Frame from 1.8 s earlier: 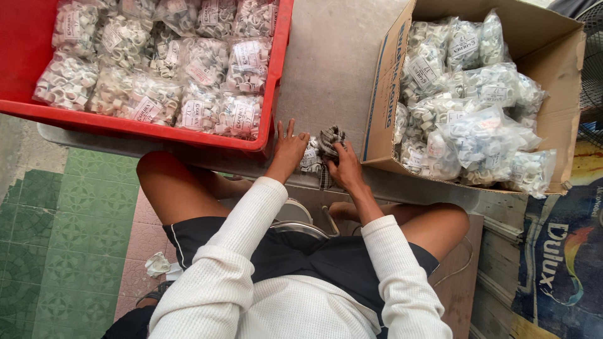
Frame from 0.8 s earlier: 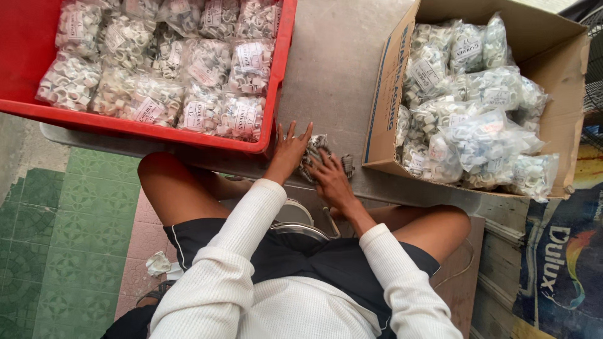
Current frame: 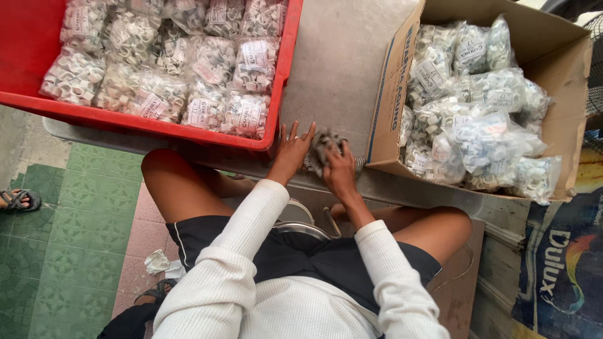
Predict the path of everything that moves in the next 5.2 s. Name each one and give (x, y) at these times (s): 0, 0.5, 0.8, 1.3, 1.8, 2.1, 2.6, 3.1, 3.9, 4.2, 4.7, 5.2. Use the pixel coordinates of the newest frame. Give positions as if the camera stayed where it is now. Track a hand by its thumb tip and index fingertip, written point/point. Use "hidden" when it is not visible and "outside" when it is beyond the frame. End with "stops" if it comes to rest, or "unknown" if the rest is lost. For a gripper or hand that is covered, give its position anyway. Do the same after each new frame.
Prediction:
grey checkered cloth: (329, 148) (330, 158) (330, 153) (341, 148) (329, 160) (338, 144) (338, 148) (337, 156) (336, 154) (336, 152) (335, 146) (328, 153)
left hand: (299, 159)/(314, 125) (298, 155)/(312, 123) (297, 159)/(308, 127) (310, 150)/(320, 147) (307, 161)/(316, 139) (303, 181)/(314, 139) (303, 181)/(313, 138) (302, 180)/(314, 138) (302, 180)/(313, 138) (301, 180)/(314, 137) (304, 179)/(314, 137) (304, 161)/(312, 141)
right hand: (327, 167)/(323, 151) (316, 180)/(309, 169) (318, 174)/(314, 161) (348, 169)/(343, 148) (330, 182)/(324, 155) (325, 167)/(329, 146) (325, 173)/(329, 152) (328, 178)/(328, 158) (327, 179)/(327, 162) (329, 176)/(326, 158) (328, 171)/(326, 148) (324, 180)/(315, 159)

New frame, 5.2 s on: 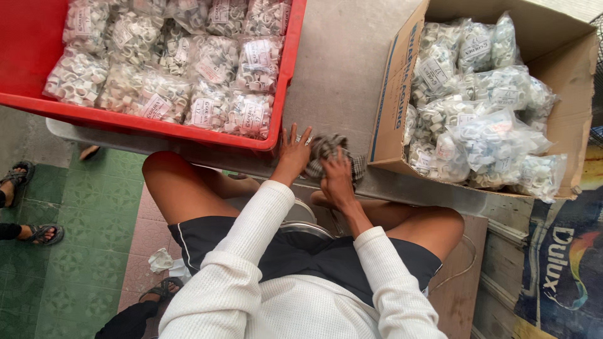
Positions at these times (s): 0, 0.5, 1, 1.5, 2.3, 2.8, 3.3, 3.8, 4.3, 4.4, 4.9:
grey checkered cloth: (331, 153) (330, 155) (335, 148) (331, 151) (330, 156) (341, 145) (338, 142) (329, 154) (331, 151) (344, 142) (332, 153)
left hand: (307, 160)/(314, 140) (305, 168)/(315, 138) (305, 179)/(315, 136) (303, 164)/(316, 135) (303, 160)/(311, 130) (303, 180)/(311, 128) (304, 174)/(312, 127) (300, 161)/(311, 127) (298, 163)/(311, 132) (304, 177)/(313, 127) (299, 160)/(313, 126)
right hand: (327, 179)/(318, 159) (333, 183)/(319, 162) (331, 171)/(329, 153) (327, 177)/(320, 157) (322, 183)/(313, 171) (329, 166)/(328, 150) (323, 164)/(326, 149) (316, 183)/(317, 175) (330, 173)/(322, 162) (327, 154)/(328, 146) (321, 186)/(316, 175)

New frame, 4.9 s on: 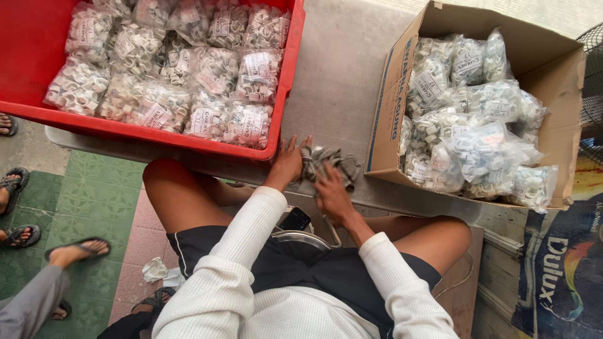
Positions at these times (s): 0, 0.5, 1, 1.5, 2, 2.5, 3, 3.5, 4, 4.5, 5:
grey checkered cloth: (329, 164) (327, 158) (341, 157) (330, 153) (328, 161) (333, 156) (336, 158) (338, 152) (339, 151) (340, 154) (336, 159)
left hand: (296, 171)/(310, 137) (296, 172)/(309, 142) (302, 188)/(310, 138) (301, 187)/(309, 136) (296, 175)/(309, 138) (296, 169)/(312, 139) (296, 176)/(312, 134) (300, 160)/(319, 133) (299, 172)/(305, 147) (301, 165)/(310, 148) (301, 157)/(309, 147)
right hand: (318, 197)/(313, 185) (325, 184)/(319, 170) (323, 171)/(324, 157) (314, 168)/(314, 156) (320, 191)/(310, 181) (327, 179)/(325, 171) (325, 183)/(319, 169) (330, 175)/(328, 163) (327, 168)/(327, 156) (327, 168)/(325, 153) (319, 175)/(320, 159)

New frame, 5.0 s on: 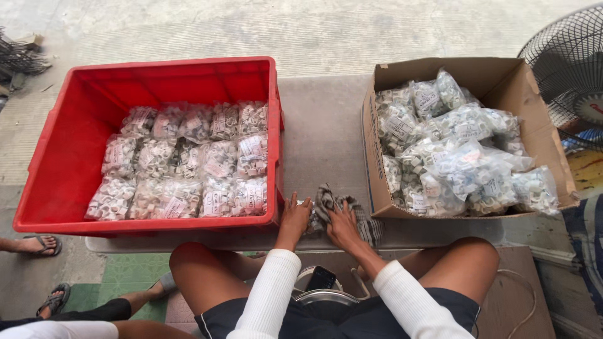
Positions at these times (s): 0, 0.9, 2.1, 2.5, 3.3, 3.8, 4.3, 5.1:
left hand: (306, 213)/(312, 203) (309, 228)/(311, 205) (307, 216)/(308, 208) (307, 216)/(308, 211) (312, 231)/(311, 205) (313, 230)/(311, 204) (309, 217)/(308, 206) (308, 216)/(307, 210)
right hand: (327, 226)/(325, 211) (332, 224)/(330, 213) (327, 232)/(326, 224) (332, 233)/(328, 223) (335, 222)/(337, 215) (331, 217)/(332, 203) (328, 229)/(323, 216) (332, 233)/(322, 222)

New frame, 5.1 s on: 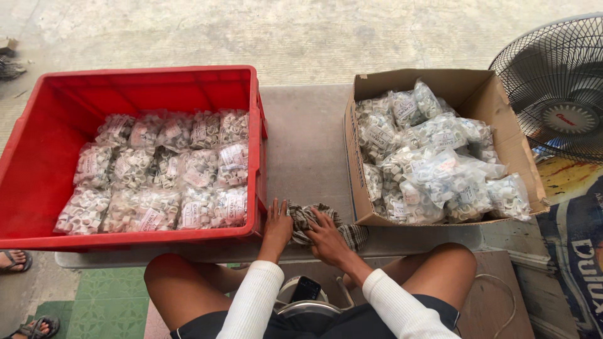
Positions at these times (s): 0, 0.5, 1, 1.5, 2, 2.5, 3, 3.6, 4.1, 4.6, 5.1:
grey checkered cloth: (318, 222) (321, 211) (317, 226) (324, 216) (319, 229) (326, 215) (322, 235) (319, 247) (314, 231) (316, 260) (307, 209)
left hand: (292, 226)/(291, 220) (295, 238)/(296, 212) (291, 224)/(291, 221) (297, 240)/(297, 214) (296, 222)/(304, 217) (301, 243)/(300, 212) (300, 239)/(300, 214) (293, 226)/(301, 215) (296, 229)/(302, 213) (295, 227)/(299, 213) (297, 231)/(296, 221)
right hand: (316, 242)/(305, 232) (319, 230)/(313, 215) (321, 247)/(303, 236) (318, 228)/(318, 220) (312, 243)/(318, 226) (312, 204)/(331, 190) (319, 220)/(324, 204) (317, 233)/(310, 221) (309, 223)/(312, 211) (316, 251)/(309, 240) (309, 230)/(311, 213)

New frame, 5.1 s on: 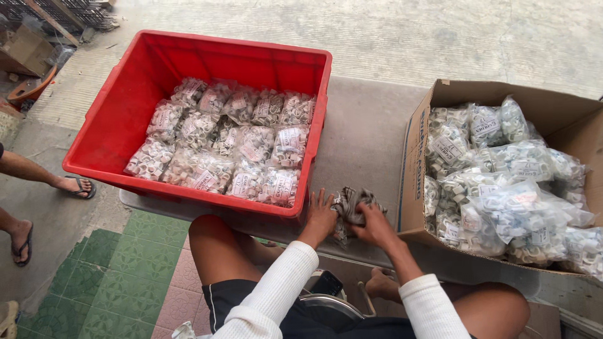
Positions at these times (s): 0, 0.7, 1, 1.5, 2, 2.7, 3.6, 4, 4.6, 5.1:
grey checkered cloth: (352, 207) (353, 227) (355, 235) (355, 226) (366, 203) (359, 230) (363, 214) (360, 240) (355, 252) (352, 250)
clear bag of white cable clips: (338, 218) (339, 211) (350, 213) (341, 211) (344, 219) (345, 211) (341, 209) (349, 210) (346, 219) (347, 221)
left hand: (336, 226)/(337, 217) (338, 224)/(344, 210) (338, 234)/(345, 209) (338, 228)/(341, 216) (339, 233)/(345, 209) (341, 235)/(346, 209) (335, 218)/(342, 207) (337, 216)/(342, 205) (333, 220)/(347, 215) (332, 221)/(346, 216)
right hand: (349, 229)/(355, 212) (353, 234)/(355, 222) (354, 239)/(353, 224) (349, 235)/(353, 218) (361, 214)/(369, 205) (354, 243)/(354, 227) (376, 212)/(379, 194) (358, 245)/(354, 227) (354, 248)/(353, 236) (356, 248)/(352, 238)

